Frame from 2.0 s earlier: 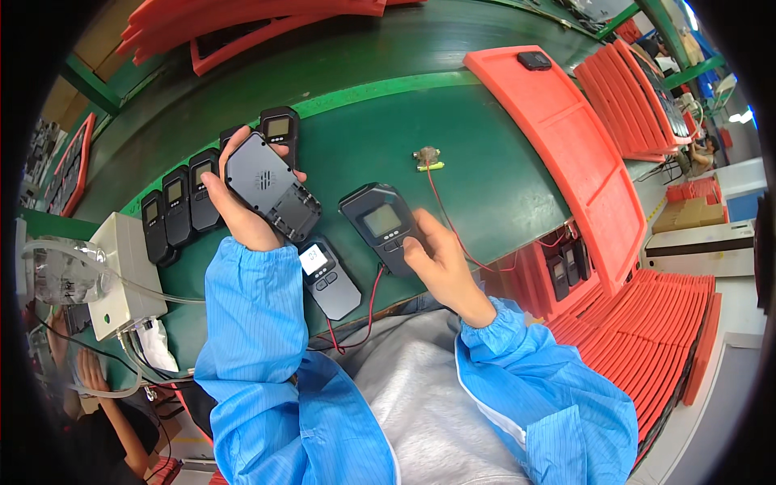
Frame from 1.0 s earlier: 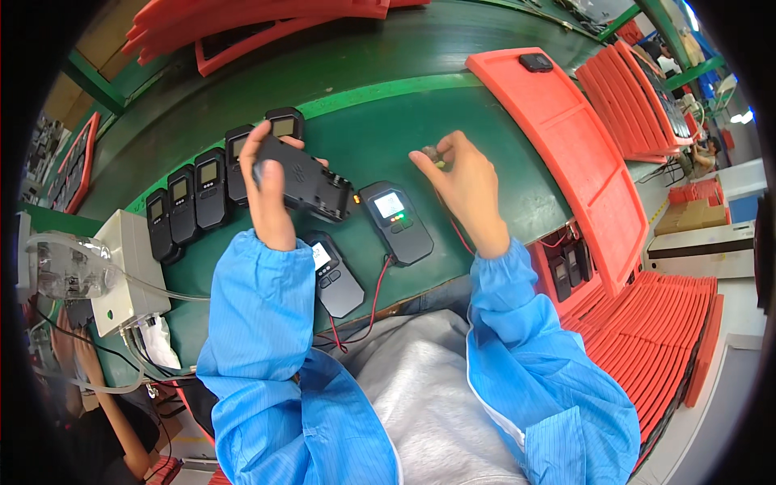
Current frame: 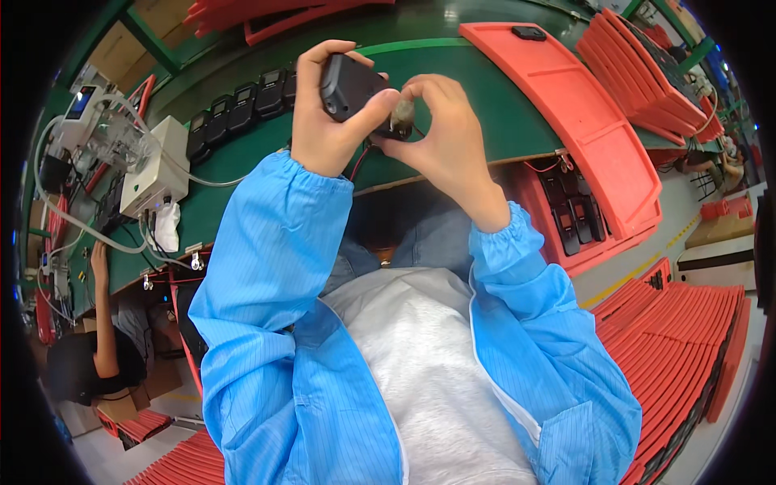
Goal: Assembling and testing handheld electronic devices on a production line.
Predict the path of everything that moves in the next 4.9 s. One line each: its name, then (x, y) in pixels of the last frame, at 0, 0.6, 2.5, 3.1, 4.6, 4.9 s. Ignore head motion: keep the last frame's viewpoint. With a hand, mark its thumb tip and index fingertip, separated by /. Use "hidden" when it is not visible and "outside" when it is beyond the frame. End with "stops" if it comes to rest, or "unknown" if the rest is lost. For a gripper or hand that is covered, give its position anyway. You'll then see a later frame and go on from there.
black handheld detector: (361, 97) (452, 85) (443, 100) stops
black handheld detector: (379, 128) (379, 128) (348, 118) (337, 116) stops
black handheld detector: (314, 148) (314, 148) (314, 148) (314, 148) (544, 47) (526, 29)
clear gas tube with yellow nozzle: (194, 178) (194, 178) (197, 157) (193, 155) (192, 147) (192, 147)
left hand: (393, 96)/(349, 48) (347, 126)/(330, 84) (319, 137)/(320, 122) (317, 135)/(315, 112) (299, 96)/(290, 80) (317, 95)/(302, 69)
right hand: (387, 133)/(411, 93) (462, 99)/(460, 90) (347, 144)/(360, 89) (340, 149)/(343, 88) (534, 65)/(551, 55) (442, 83)/(437, 60)

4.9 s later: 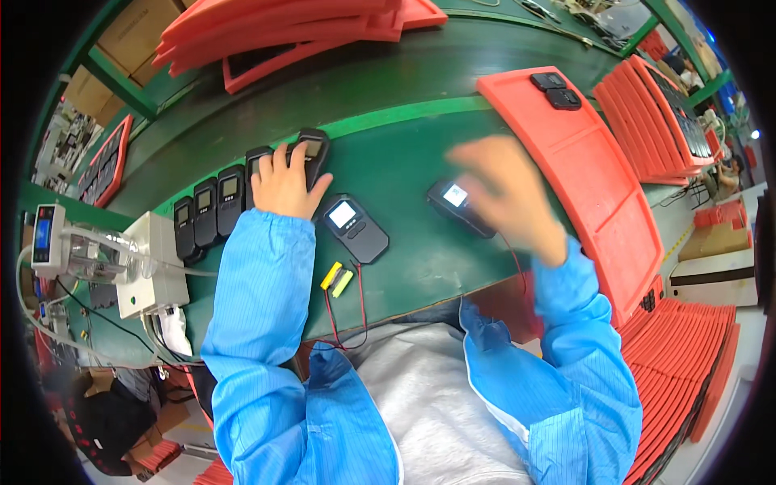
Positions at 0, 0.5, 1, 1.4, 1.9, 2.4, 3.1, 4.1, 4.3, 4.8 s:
black handheld detector: (460, 205) (460, 205) (460, 205) (460, 205) (460, 205) (460, 205) hidden (389, 141) (379, 150) (380, 148)
black handheld detector: (309, 155) (270, 241) (297, 267) (319, 313) (245, 340) (243, 337) (298, 318) (300, 306) stops
yellow dummy battery plug with red wire: (336, 279) (340, 245) (312, 309) (325, 315) hidden hidden hidden hidden hidden hidden
left hand: (316, 176)/(295, 143) (237, 235)/(278, 215) (267, 250)/(307, 239) (301, 266)/(337, 259) (226, 337)/(231, 299) (245, 329)/(215, 308) (316, 313)/(268, 278) (478, 358)/(478, 338) (469, 347)/(464, 332) (484, 356)/(477, 352)
right hand: (466, 183)/(462, 153) (336, 297)/(319, 250) (338, 298)/(296, 290) (349, 322)/(319, 313) (457, 342)/(432, 331) (436, 353)/(430, 346) (423, 249)/(400, 213) (372, 156)/(380, 112) (370, 169)/(371, 119) (368, 168)/(369, 120)

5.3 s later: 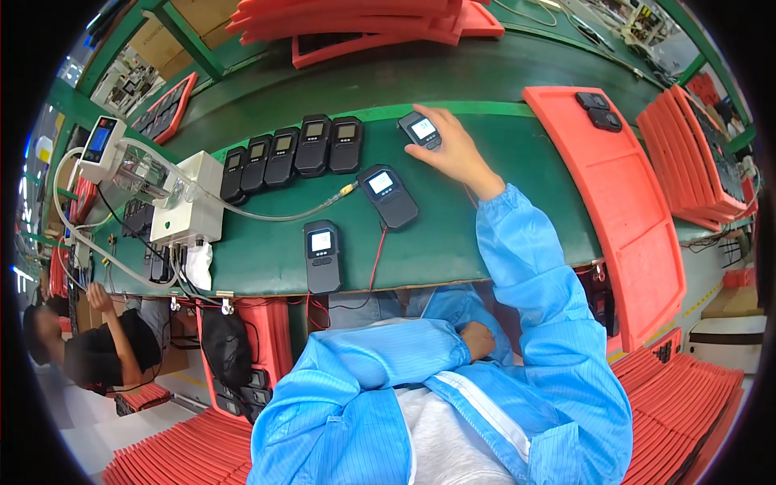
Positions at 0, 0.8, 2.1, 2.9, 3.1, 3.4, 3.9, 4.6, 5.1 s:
black handheld detector: (423, 133) (428, 133) (432, 131) (437, 131) (439, 133) (442, 137) (441, 135) (438, 134) (437, 124)
left hand: (483, 353)/(479, 347) (453, 291)/(461, 294) (392, 369)/(414, 353) (187, 270)/(210, 250) (179, 257)/(200, 229) (159, 245)/(172, 203) (143, 208)/(151, 148) (109, 191)/(107, 121) (352, 303)/(356, 241)
right hand: (410, 148)/(415, 107) (418, 148)/(425, 107) (430, 155)/(436, 103) (436, 157)/(442, 102) unknown

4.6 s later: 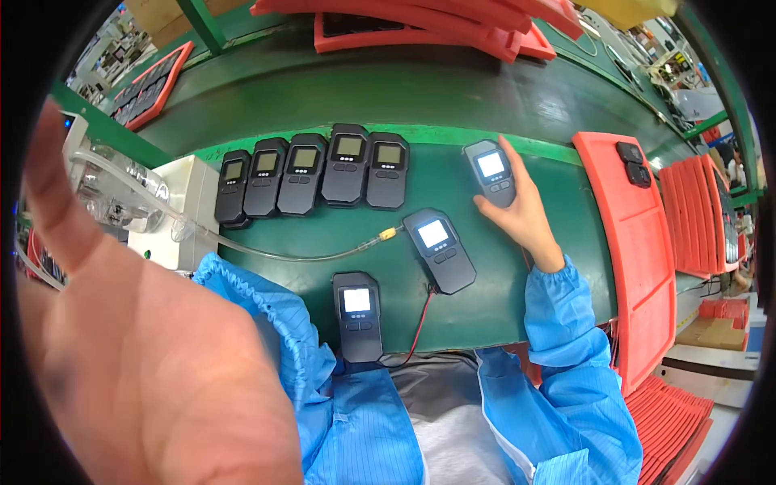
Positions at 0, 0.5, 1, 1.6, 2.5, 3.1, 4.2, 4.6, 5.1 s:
black handheld detector: (492, 173) (510, 170) (511, 184) (392, 301) (435, 254) (464, 259) stops
black handheld detector: (439, 250) (439, 250) (439, 250) (439, 250) (439, 250) (467, 207) (512, 163) (520, 164) (498, 167)
right hand: (484, 198)/(503, 136) (487, 194)/(519, 130) (481, 204)/(515, 137) (384, 336)/(397, 245) (425, 278)/(440, 203) (474, 236)/(495, 181) (493, 187)/(520, 148) (499, 181)/(522, 151) (503, 176)/(508, 148)

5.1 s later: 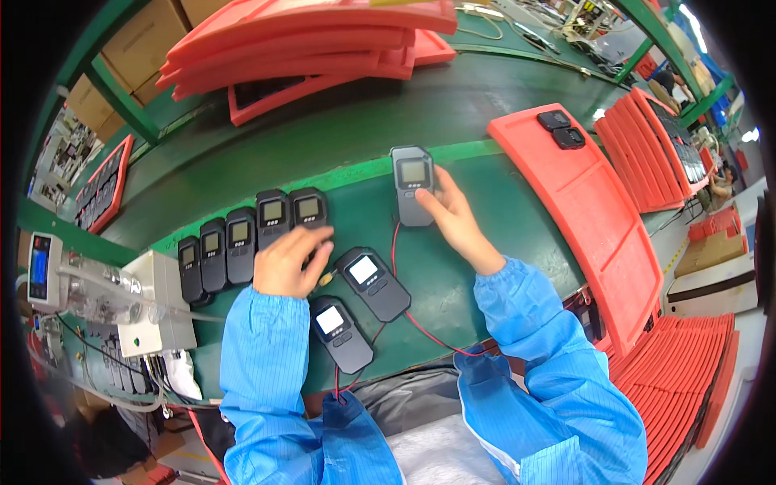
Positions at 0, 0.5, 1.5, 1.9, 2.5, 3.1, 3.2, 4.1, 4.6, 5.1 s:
black handheld detector: (373, 284) (373, 284) (373, 284) (373, 284) (373, 284) (373, 284) (373, 284) (395, 263) (399, 267) (407, 269)
black handheld detector: (341, 333) (341, 333) (341, 333) (341, 333) (350, 328) (366, 308) (364, 309) stops
left hand: (327, 248)/(324, 232) (334, 263)/(332, 248) (321, 284)/(319, 268) (327, 284)/(329, 267) (323, 286)/(332, 273) (311, 311)/(329, 290) (312, 312)/(329, 290) (315, 309)/(330, 284) (317, 311)/(326, 285) (317, 312)/(322, 285)
right hand: (418, 193)/(420, 164) (412, 198)/(419, 159) (414, 223)/(416, 187) (332, 370)/(310, 318) (352, 359)/(330, 297) (367, 337)/(362, 269) (365, 338)/(360, 271) (391, 291)/(423, 224) (395, 297)/(422, 227) (395, 299)/(421, 229)

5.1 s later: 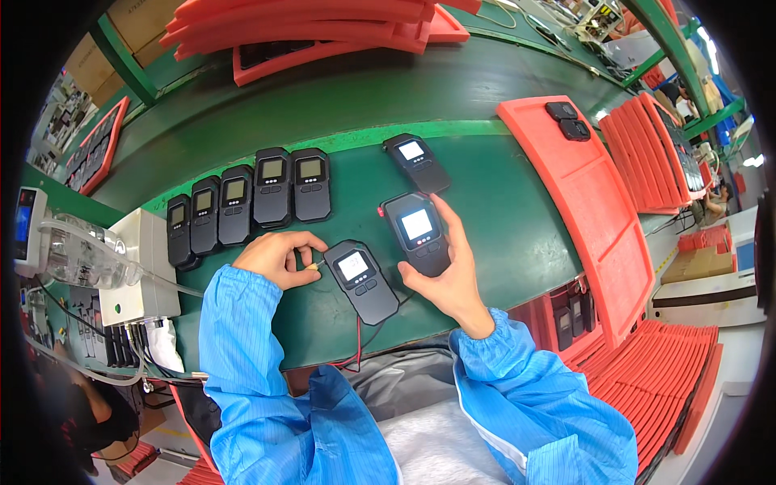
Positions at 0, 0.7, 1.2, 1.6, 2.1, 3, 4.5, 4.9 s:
black handheld detector: (418, 234) (667, 329) hidden hidden hidden hidden hidden hidden
black handheld detector: (312, 184) (312, 184) (312, 184) (312, 184) (312, 184) (340, 184) (341, 206) (436, 132)
dummy battery plug with red wire: hidden (422, 257) (422, 257) (422, 257) (422, 257) (388, 179) hidden hidden
clear gas tube with yellow nozzle: (179, 287) (165, 280) (167, 283) (169, 288) (172, 286) (178, 284) stops
left hand: (312, 279)/(319, 251) (298, 276)/(305, 248) (296, 269)/(299, 243) (289, 274)/(289, 252) (307, 265)/(312, 249) (349, 194)/(323, 140) (359, 238)/(302, 166) (326, 252)/(324, 219)
right hand: (400, 268)/(430, 198) (661, 323)/(686, 332) (617, 322)/(621, 328) (632, 304)/(632, 302) (644, 321)/(649, 318) (390, 190)/(383, 174) (365, 228)/(374, 199) (445, 136)/(430, 137)

